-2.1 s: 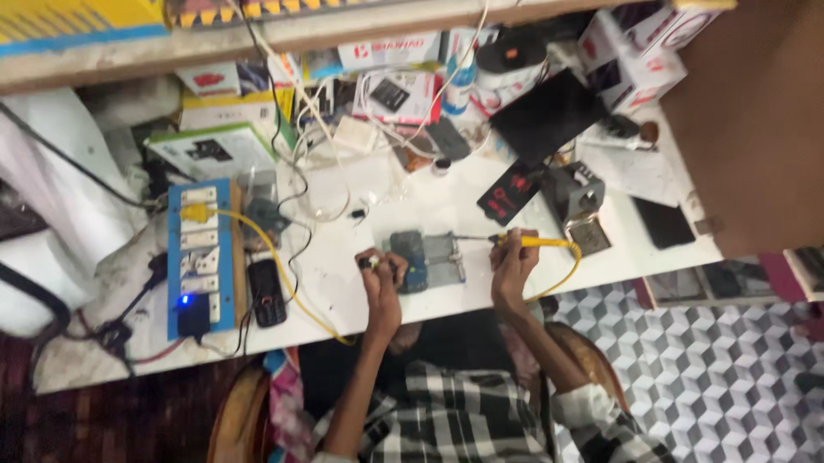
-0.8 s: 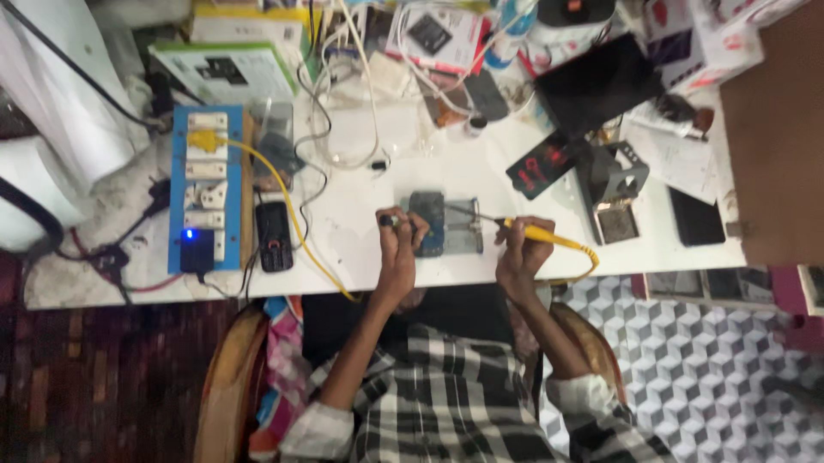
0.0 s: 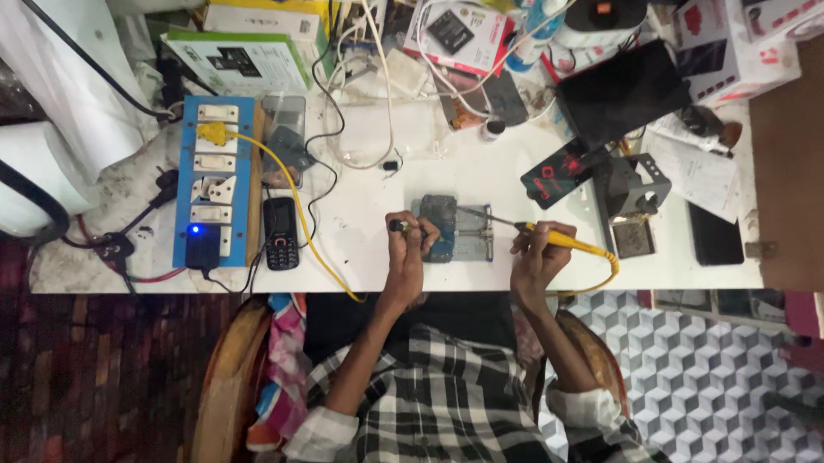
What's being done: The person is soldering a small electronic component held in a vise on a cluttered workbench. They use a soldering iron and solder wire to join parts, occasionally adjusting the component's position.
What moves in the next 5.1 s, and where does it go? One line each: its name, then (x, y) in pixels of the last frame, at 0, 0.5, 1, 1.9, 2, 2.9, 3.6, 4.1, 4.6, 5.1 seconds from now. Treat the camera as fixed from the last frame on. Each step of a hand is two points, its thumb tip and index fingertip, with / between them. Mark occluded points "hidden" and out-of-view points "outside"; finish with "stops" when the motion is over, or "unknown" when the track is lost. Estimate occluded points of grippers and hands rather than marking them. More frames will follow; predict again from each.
yellow soldering iron: (539, 233) (541, 231) (544, 236) (538, 241) (537, 239) (551, 229) (557, 232) (556, 234) (553, 235) (537, 243)
right hand: (544, 227)/(543, 228) (549, 224)/(547, 227) (548, 226)/(545, 229) (538, 232)/(536, 233) (539, 233)/(537, 234) (565, 221)/(557, 227) (567, 220)/(561, 226) (565, 224)/(560, 231) (560, 225)/(557, 232) (541, 236)/(546, 234)

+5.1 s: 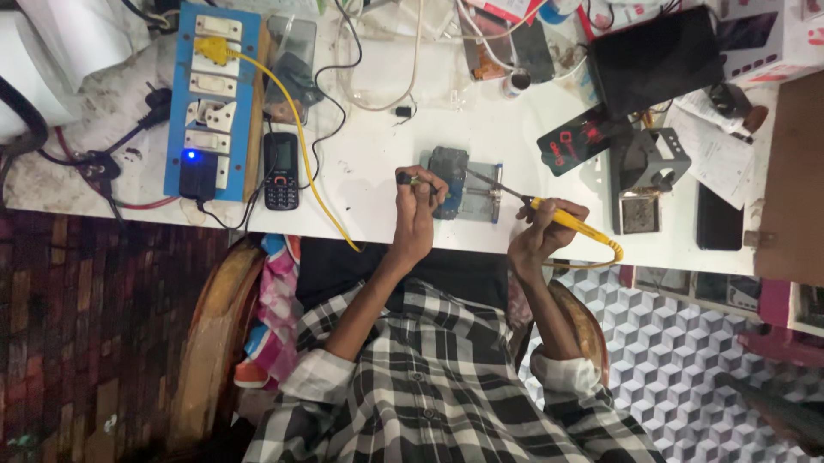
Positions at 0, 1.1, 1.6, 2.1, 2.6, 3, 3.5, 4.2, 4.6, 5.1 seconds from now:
yellow soldering iron: (546, 210) (552, 206) (558, 199) (563, 199) (580, 197) (602, 192) (604, 200) (571, 209) stops
green and black screwdriver: (420, 183) (420, 183) (421, 178) (402, 183) (442, 145) (466, 155) (463, 171) (426, 212) (445, 147) (424, 165)
small metal vise with circuit board: (463, 186) (463, 186) (463, 186) (463, 186) (476, 177) (479, 173) (463, 197) (454, 189) stops
left hand: (422, 184)/(430, 183) (422, 183)/(429, 180) (414, 170)/(425, 172) (427, 188)/(403, 170) (441, 152)/(437, 141) (488, 189)/(468, 161) (449, 182)/(483, 150) (440, 244)/(417, 197) (451, 126)/(467, 115) (426, 147)/(431, 131)
right hand: (551, 203)/(555, 201) (560, 201)/(561, 202) (574, 199)/(573, 200) (577, 202)/(576, 201) (602, 206)/(596, 200) (619, 200)/(608, 191) (621, 207)/(616, 199) (599, 209)/(590, 204) stops

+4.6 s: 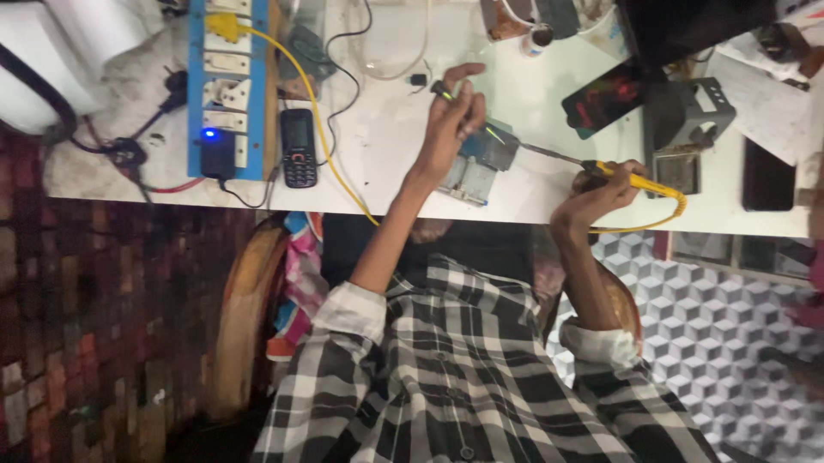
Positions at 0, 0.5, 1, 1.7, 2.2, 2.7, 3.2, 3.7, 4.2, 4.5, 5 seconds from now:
green and black screwdriver: (465, 109) (443, 130) (439, 125) (440, 128) (443, 131) (445, 129) (444, 128) stops
left hand: (470, 85)/(487, 73) (445, 111)/(450, 94) (442, 117)/(429, 97) (451, 125)/(439, 114) (454, 124)/(443, 116) (455, 120)/(444, 114) (453, 124)/(443, 117) (453, 123)/(444, 119) (452, 122)/(436, 114) stops
right hand: (634, 165)/(626, 164) (632, 164)/(627, 161) (624, 159)/(623, 157) (612, 152)/(610, 157) (612, 152)/(612, 160) (610, 145)/(609, 154) (611, 150)/(610, 156) (608, 156)/(610, 164) (610, 164)/(612, 174) stops

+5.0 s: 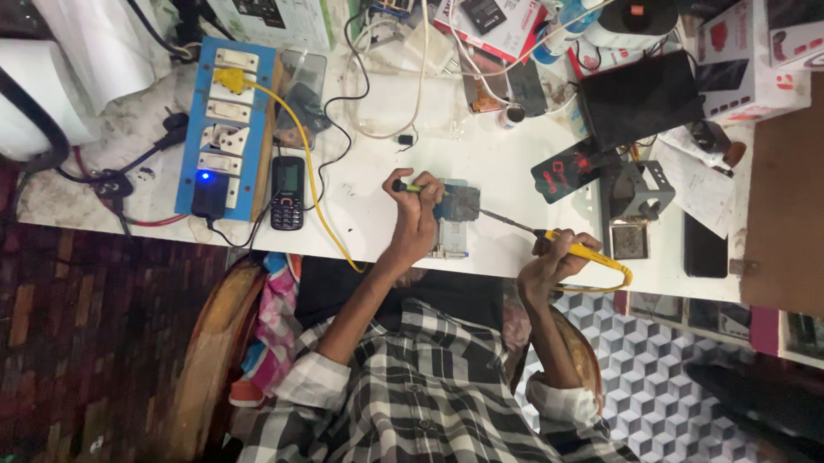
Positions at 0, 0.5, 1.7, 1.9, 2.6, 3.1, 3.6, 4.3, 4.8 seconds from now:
right hand: (570, 232)/(573, 236) (554, 225)/(560, 227) (564, 240)/(565, 240) (565, 238)/(565, 239) (562, 232)/(560, 235) stops

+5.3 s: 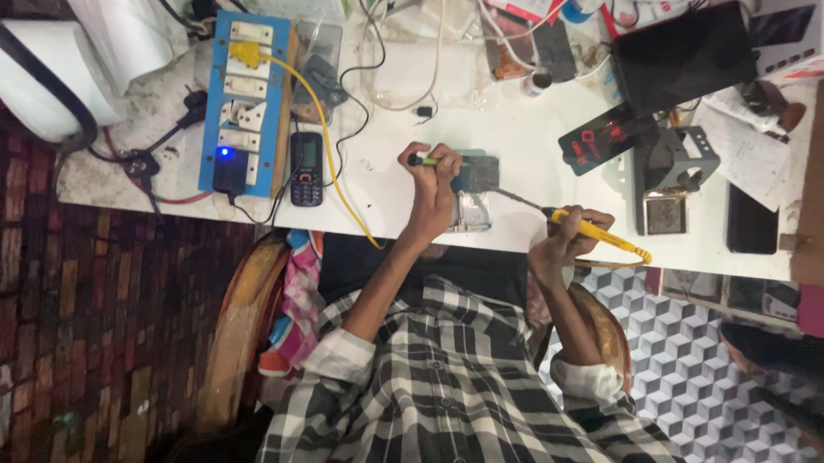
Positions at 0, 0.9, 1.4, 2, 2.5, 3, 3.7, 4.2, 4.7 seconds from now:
yellow soldering iron: (572, 221) (577, 216) (576, 216) (565, 226) (543, 234) (532, 242) (524, 246) (547, 216) (569, 200)
right hand: (581, 208)/(583, 214) (590, 209)/(590, 209) (586, 211)/(588, 211) (567, 217)/(578, 220) (538, 224)/(556, 226) (522, 230)/(543, 232) (507, 225)/(519, 230) (541, 206)/(556, 207) (572, 193)/(574, 198)

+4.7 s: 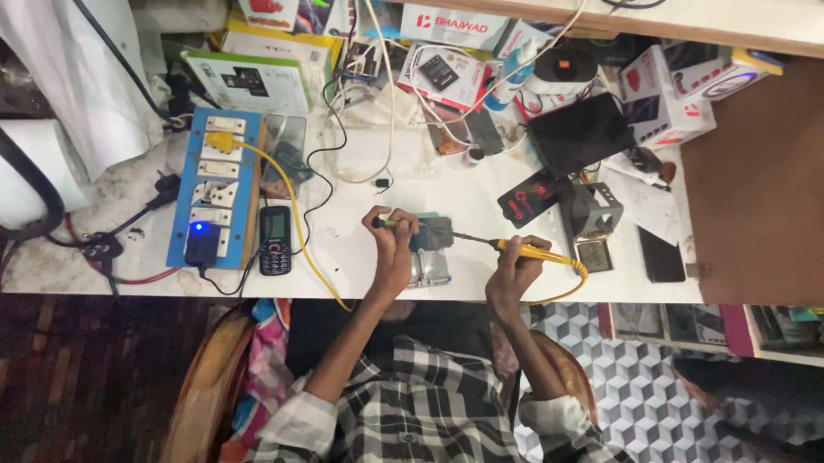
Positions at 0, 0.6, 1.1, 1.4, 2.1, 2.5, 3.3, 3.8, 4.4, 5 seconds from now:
yellow soldering iron: (515, 248) (517, 250) (504, 254) (497, 250) (488, 248) (493, 247) (515, 244) (512, 247) (504, 251) (511, 248)
green and black screwdriver: (397, 225) (396, 228) (383, 234) (372, 235) (365, 225) (374, 222) (378, 218) (368, 221) (367, 200) (402, 212)
left hand: (404, 222)/(393, 216) (405, 222)/(395, 219) (397, 225)/(386, 223) (385, 223)/(371, 218) (368, 224)/(358, 211) (373, 210)/(363, 200) (380, 209)/(375, 202) (381, 214)/(362, 205) (370, 192)/(361, 183) (399, 192)/(395, 183)
right hand: (516, 242)/(519, 246) (525, 241)/(525, 245) (506, 242)/(504, 248) (498, 239)/(496, 246) (502, 225)/(499, 234) (503, 226)/(499, 236) (528, 232)/(525, 239) (524, 239)/(520, 242) (511, 241)/(509, 245) (527, 237)/(522, 242)

